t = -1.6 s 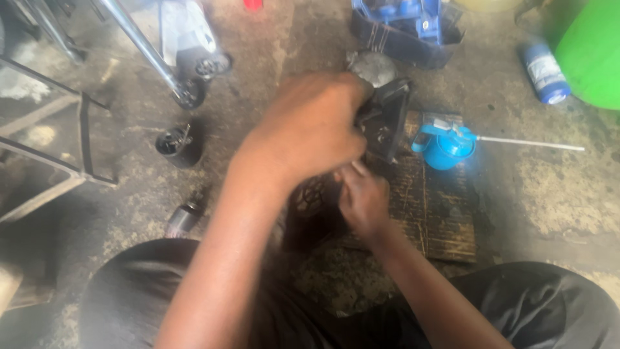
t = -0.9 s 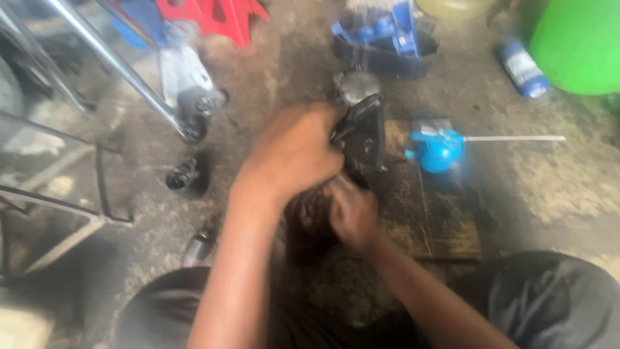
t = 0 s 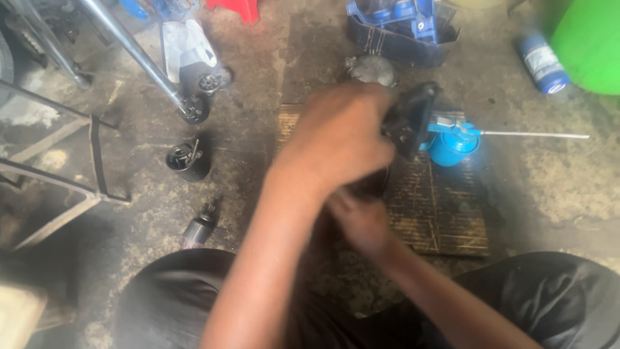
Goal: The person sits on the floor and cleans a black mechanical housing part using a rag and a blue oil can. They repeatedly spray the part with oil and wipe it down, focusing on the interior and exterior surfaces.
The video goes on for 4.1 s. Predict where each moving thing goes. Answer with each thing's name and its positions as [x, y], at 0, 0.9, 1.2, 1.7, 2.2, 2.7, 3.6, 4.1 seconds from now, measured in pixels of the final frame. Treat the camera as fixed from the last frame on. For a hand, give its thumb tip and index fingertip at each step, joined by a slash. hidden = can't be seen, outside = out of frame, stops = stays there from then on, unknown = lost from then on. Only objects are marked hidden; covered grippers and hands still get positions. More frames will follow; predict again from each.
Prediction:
black fan housing with round grille: [368, 174] [356, 170] [356, 173] [353, 162] [377, 167] [376, 162] [385, 160] [350, 162]
left hand: [374, 145]/[385, 118] [354, 127]/[367, 102] [361, 126]/[371, 99] [360, 110]/[362, 96] [382, 131]/[385, 112] [369, 126]/[371, 115] [379, 126]/[381, 111] [341, 114]/[338, 107]
right hand: [339, 210]/[329, 200] [364, 197]/[352, 181] [360, 179]/[361, 170] [346, 200]/[341, 194] [365, 185]/[360, 186] [345, 215]/[343, 210] [354, 157]/[342, 156] [330, 208]/[323, 200]

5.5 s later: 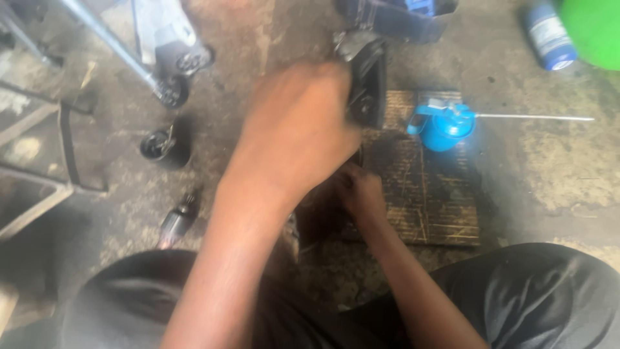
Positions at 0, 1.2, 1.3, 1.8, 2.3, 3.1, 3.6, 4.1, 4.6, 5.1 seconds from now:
black fan housing with round grille: [339, 165] [353, 153] [353, 154] [361, 157] [366, 161] [334, 172] [332, 172] [340, 164] [318, 164] [296, 181]
left hand: [343, 125]/[335, 102] [346, 135]/[340, 119] [347, 133]/[341, 119] [348, 137]/[348, 126] [358, 136]/[363, 120] [328, 133]/[324, 117] [324, 138]/[325, 121] [342, 122]/[341, 103] [313, 124]/[320, 106] [276, 125]/[268, 68]
right hand: [337, 176]/[337, 167] [336, 161]/[340, 152] [336, 159]/[340, 154] [334, 158]/[336, 157] [341, 160]/[341, 159] [333, 167]/[331, 157] [334, 169]/[331, 158] [334, 175]/[338, 171] [331, 179]/[332, 170] [328, 226]/[325, 220]

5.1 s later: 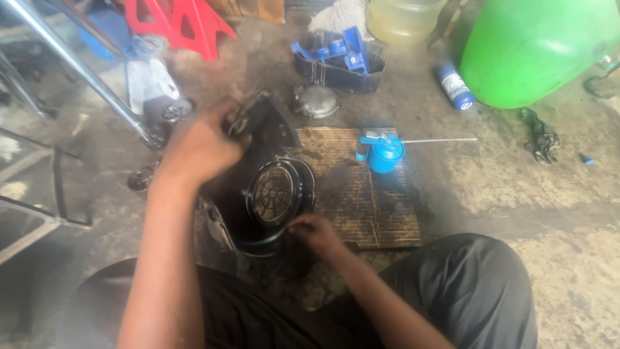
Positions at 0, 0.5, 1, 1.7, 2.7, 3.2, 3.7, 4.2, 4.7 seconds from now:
black fan housing with round grille: [260, 179] [242, 121] [281, 174] [313, 183] [315, 181] [286, 168] [298, 186] [285, 181] [287, 186]
dark gray rag: [295, 244] [370, 262] [459, 197] [382, 172] [360, 166] [450, 197] [414, 205] [325, 223] [335, 186]
left hand: [244, 140]/[238, 106] [155, 124]/[146, 117] [205, 143]/[197, 120] [288, 160]/[280, 130] [267, 146]/[259, 122] [300, 206]/[318, 182] [293, 211]/[297, 197] [227, 167]/[244, 180] [228, 196]/[244, 203]
right hand: [292, 233]/[290, 228] [359, 249]/[358, 245] [442, 197]/[462, 188] [371, 187]/[376, 175] [367, 193]/[362, 175] [463, 192]/[476, 188] [439, 190]/[451, 177] [311, 259]/[295, 237] [312, 182]/[326, 156]

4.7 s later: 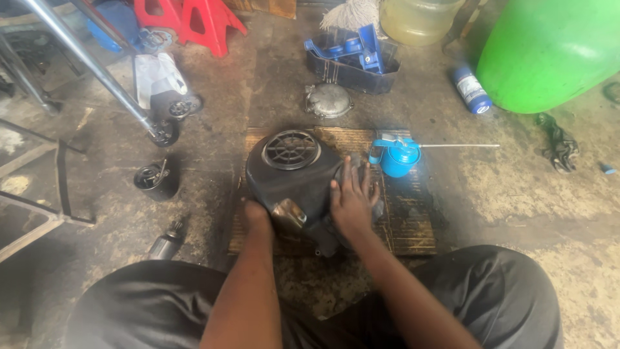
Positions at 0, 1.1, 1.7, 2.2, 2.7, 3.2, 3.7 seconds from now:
dark gray rag: [356, 189] [350, 221] [332, 188] [341, 214] [337, 225] [355, 216] [328, 259]
left hand: [242, 195]/[256, 202] [243, 203]/[259, 211] [247, 205]/[261, 213] stops
right hand: [333, 184]/[348, 159] [330, 210]/[355, 193] [310, 183]/[316, 161] [315, 243]/[336, 217] [304, 248]/[343, 216] [334, 219]/[364, 198] [327, 259]/[328, 245]

